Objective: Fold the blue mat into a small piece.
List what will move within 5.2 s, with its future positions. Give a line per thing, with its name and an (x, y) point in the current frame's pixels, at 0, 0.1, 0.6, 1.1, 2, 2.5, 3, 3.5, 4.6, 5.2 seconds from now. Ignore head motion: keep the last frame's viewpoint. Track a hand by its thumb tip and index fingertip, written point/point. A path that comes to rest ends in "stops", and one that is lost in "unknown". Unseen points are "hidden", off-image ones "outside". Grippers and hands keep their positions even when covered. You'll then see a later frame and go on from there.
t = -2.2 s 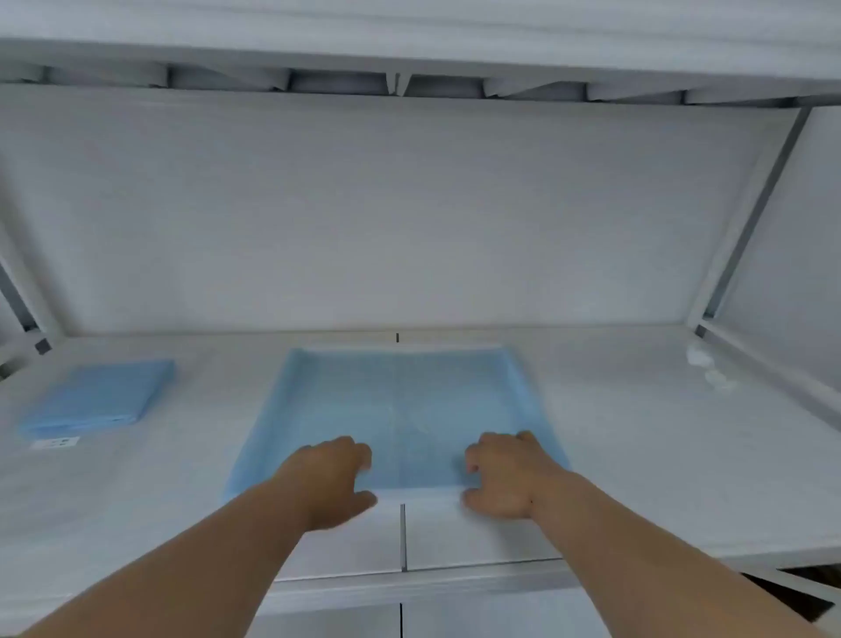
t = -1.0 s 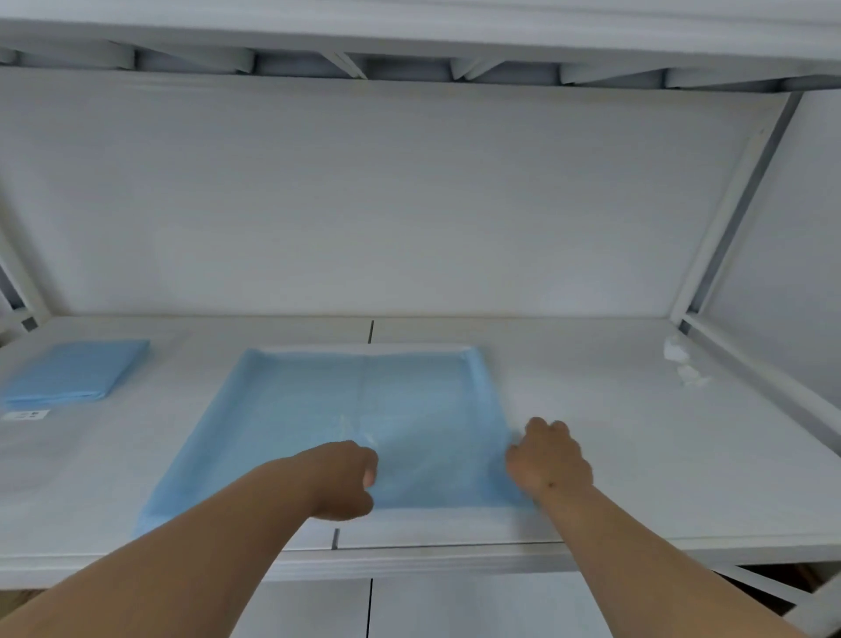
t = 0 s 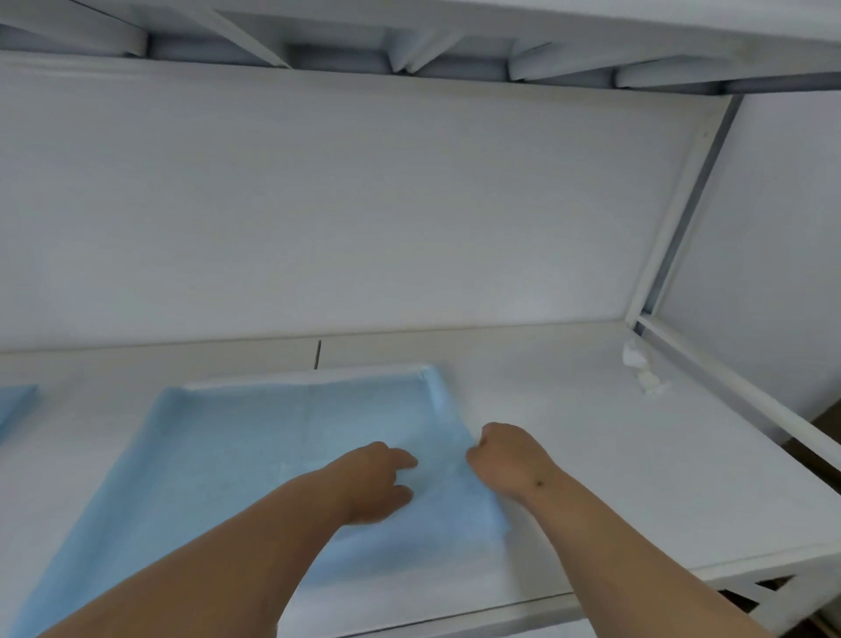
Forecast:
thin light blue mat: (292, 474) (288, 473) (288, 469) (292, 473) (278, 471) (274, 479) stops
left hand: (409, 487)/(415, 455) (407, 489)/(414, 456) (424, 507)/(429, 461) (430, 497)/(429, 465) (416, 416)/(412, 436) (396, 448)/(400, 453) (385, 469)/(390, 466) (401, 479)/(403, 480) (420, 513)/(427, 497) (412, 517)/(378, 463)
right hand: (480, 452)/(484, 459) (474, 449)/(474, 456) (469, 462)/(482, 473) (468, 417)/(469, 420) (428, 466)/(408, 441) (437, 421)/(421, 401) (427, 378)/(431, 358) (430, 411)/(427, 411) (473, 540)/(462, 539) (465, 526)/(476, 533)

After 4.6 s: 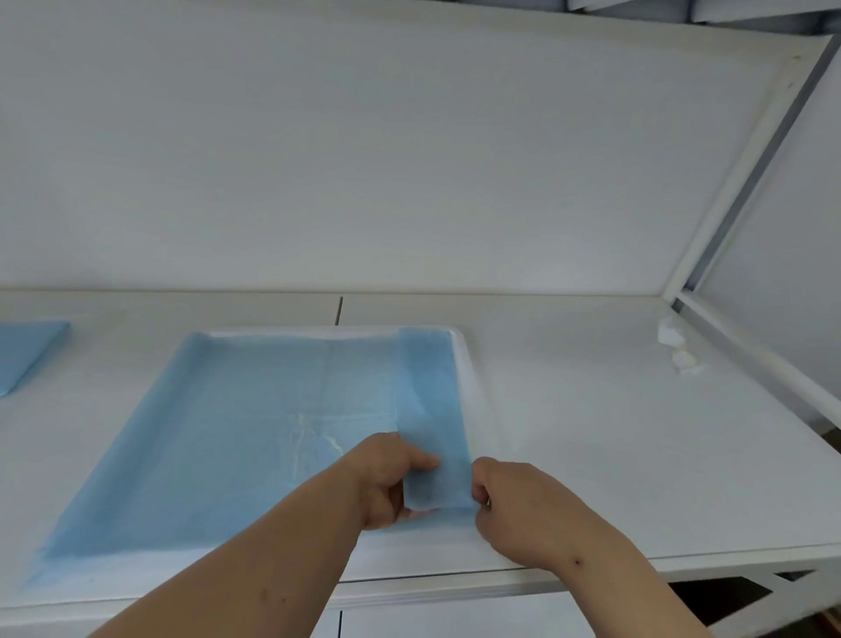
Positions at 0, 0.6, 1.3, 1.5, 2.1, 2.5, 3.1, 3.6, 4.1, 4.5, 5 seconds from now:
thin light blue mat: (292, 431) (295, 430) (308, 432) (308, 432) (308, 433) (293, 427) (293, 432) (308, 432) (316, 425) (320, 423) (327, 424)
left hand: (437, 472)/(444, 457) (428, 476)/(397, 421) (352, 419)/(342, 390) (226, 418)/(208, 391) (125, 469)/(111, 477) (107, 415)/(142, 450) (76, 429)/(82, 420) (138, 391)/(152, 380) (185, 432)/(187, 419) (134, 421)/(140, 422) (151, 372)/(174, 365)
right hand: (490, 503)/(479, 501) (483, 489)/(494, 496) (405, 442)/(416, 447) (305, 451)/(313, 456) (87, 565)/(111, 513) (112, 524)/(137, 512) (116, 557)/(148, 537) (143, 526)/(165, 518) (206, 395)/(206, 404) (199, 406)/(193, 394) (176, 422)/(182, 400)

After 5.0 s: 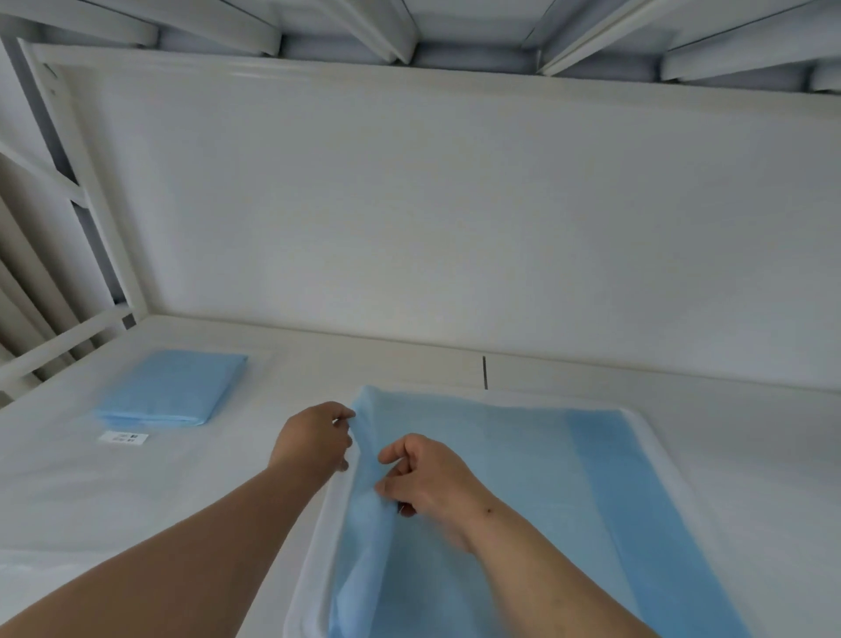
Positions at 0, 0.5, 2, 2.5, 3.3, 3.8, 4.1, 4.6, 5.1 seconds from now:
thin light blue mat: (519, 513) (520, 511) (519, 517) (520, 520) (529, 527) (555, 525) (546, 520) (555, 518) (558, 519)
left hand: (337, 424)/(355, 418) (388, 433)/(412, 375) (366, 579)/(331, 564) (345, 574)/(306, 591) (350, 583)/(337, 592) (428, 538)/(405, 546) (441, 428)/(413, 407) (445, 432)/(456, 416) (498, 463)/(487, 454)
right hand: (376, 487)/(379, 463) (419, 511)/(412, 490) (425, 559)/(441, 486) (435, 579)/(433, 506) (391, 521)/(398, 518) (421, 505)/(424, 507) (435, 499)/(422, 477) (476, 506)/(448, 467) (519, 539)/(488, 509)

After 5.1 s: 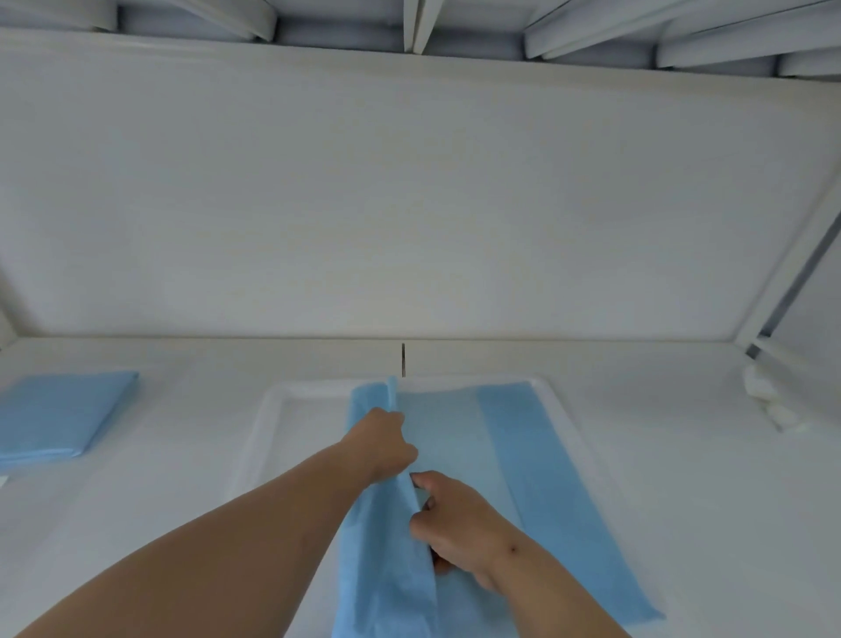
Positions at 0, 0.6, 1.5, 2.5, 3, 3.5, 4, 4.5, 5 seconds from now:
left hand: (408, 448)/(400, 440) (430, 447)/(416, 398) (404, 512)/(381, 432) (377, 563)/(370, 447) (425, 581)/(402, 462) (410, 601)/(393, 468) (487, 525)/(494, 480) (517, 539)/(540, 498) (479, 511)/(482, 469)
right hand: (421, 520)/(392, 495) (433, 522)/(418, 490) (446, 544)/(430, 481) (439, 635)/(415, 522) (549, 488)/(548, 471) (573, 483)/(566, 475) (573, 469)/(569, 476) (557, 436)/(562, 430) (496, 427)/(482, 395)

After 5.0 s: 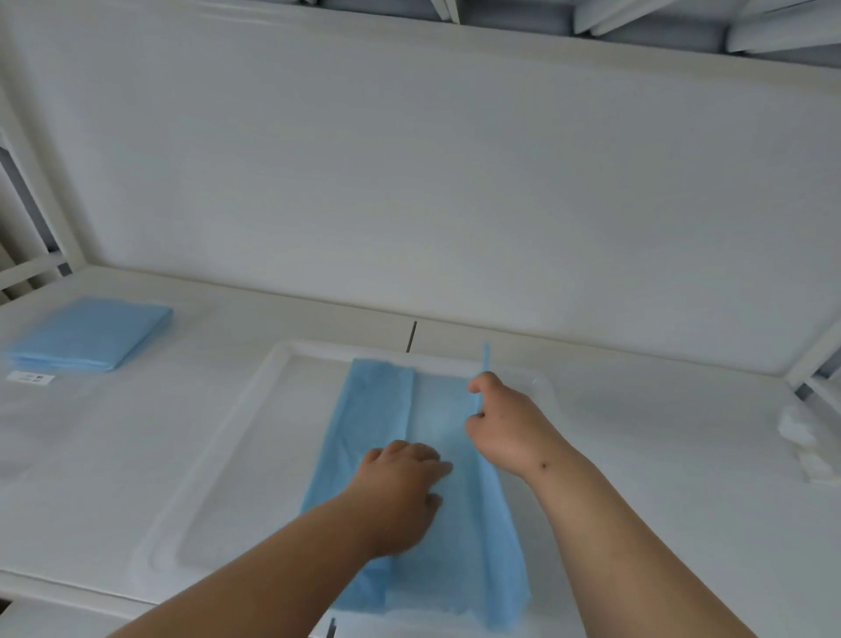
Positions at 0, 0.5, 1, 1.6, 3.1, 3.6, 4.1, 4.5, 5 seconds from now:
thin light blue mat: (423, 474) (403, 478) (401, 477) (402, 479) (400, 475) (399, 476) (357, 474) stops
left hand: (440, 489)/(455, 451) (422, 473)/(415, 465) (412, 490)/(410, 445) (398, 501)/(402, 460) (421, 557)/(416, 461) (410, 573)/(410, 472) (331, 447)/(341, 453) (323, 485)/(334, 466) (309, 501)/(327, 441)
right hand: (474, 413)/(470, 381) (420, 436)/(416, 400) (444, 431)/(451, 422) (476, 456)/(479, 454) (478, 471)/(480, 470) (466, 463)/(463, 457) (376, 418)/(373, 411) (352, 433)/(343, 413) (361, 455)/(362, 437)

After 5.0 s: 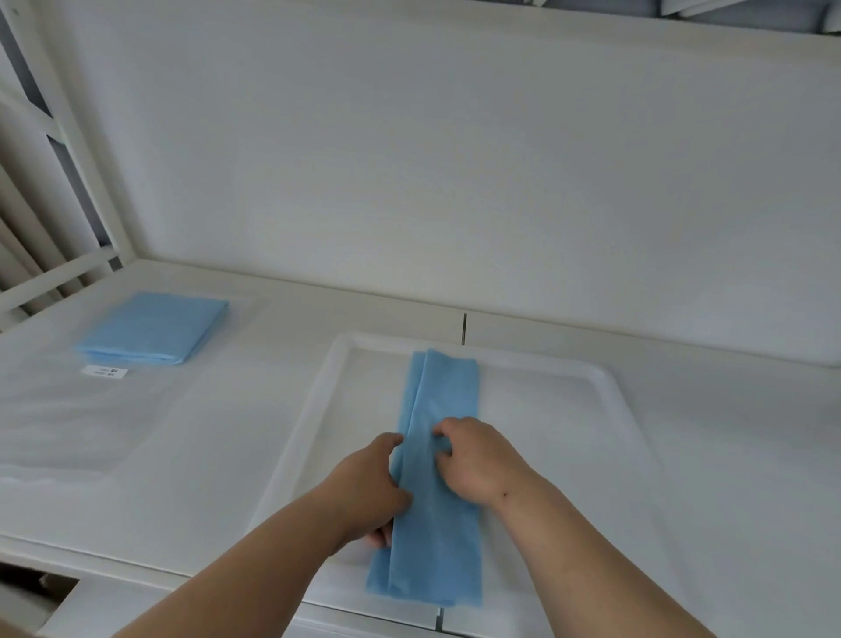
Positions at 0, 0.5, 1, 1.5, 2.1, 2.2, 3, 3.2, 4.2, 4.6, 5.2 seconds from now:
thin light blue mat: (435, 467) (432, 466) (430, 465) (434, 463) (433, 465) (433, 466) (436, 454) (438, 443) (454, 430) (442, 424) (441, 430)
left hand: (399, 493)/(406, 434) (422, 494)/(412, 433) (420, 528)/(414, 435) (401, 564)/(413, 443) (368, 493)/(427, 454) (366, 487)/(422, 462) (372, 537)/(420, 458) (408, 502)/(411, 459) (430, 426)/(400, 458) (413, 403)/(415, 431) (407, 415)/(401, 427)
right hand: (440, 448)/(435, 430) (418, 470)/(425, 434) (413, 507)/(419, 432) (448, 567)/(426, 452) (481, 505)/(434, 482) (485, 518)/(431, 513) (467, 492)/(459, 482) (479, 460)/(482, 464) (484, 440)/(466, 431) (472, 418)/(458, 430) (485, 437)/(469, 437)

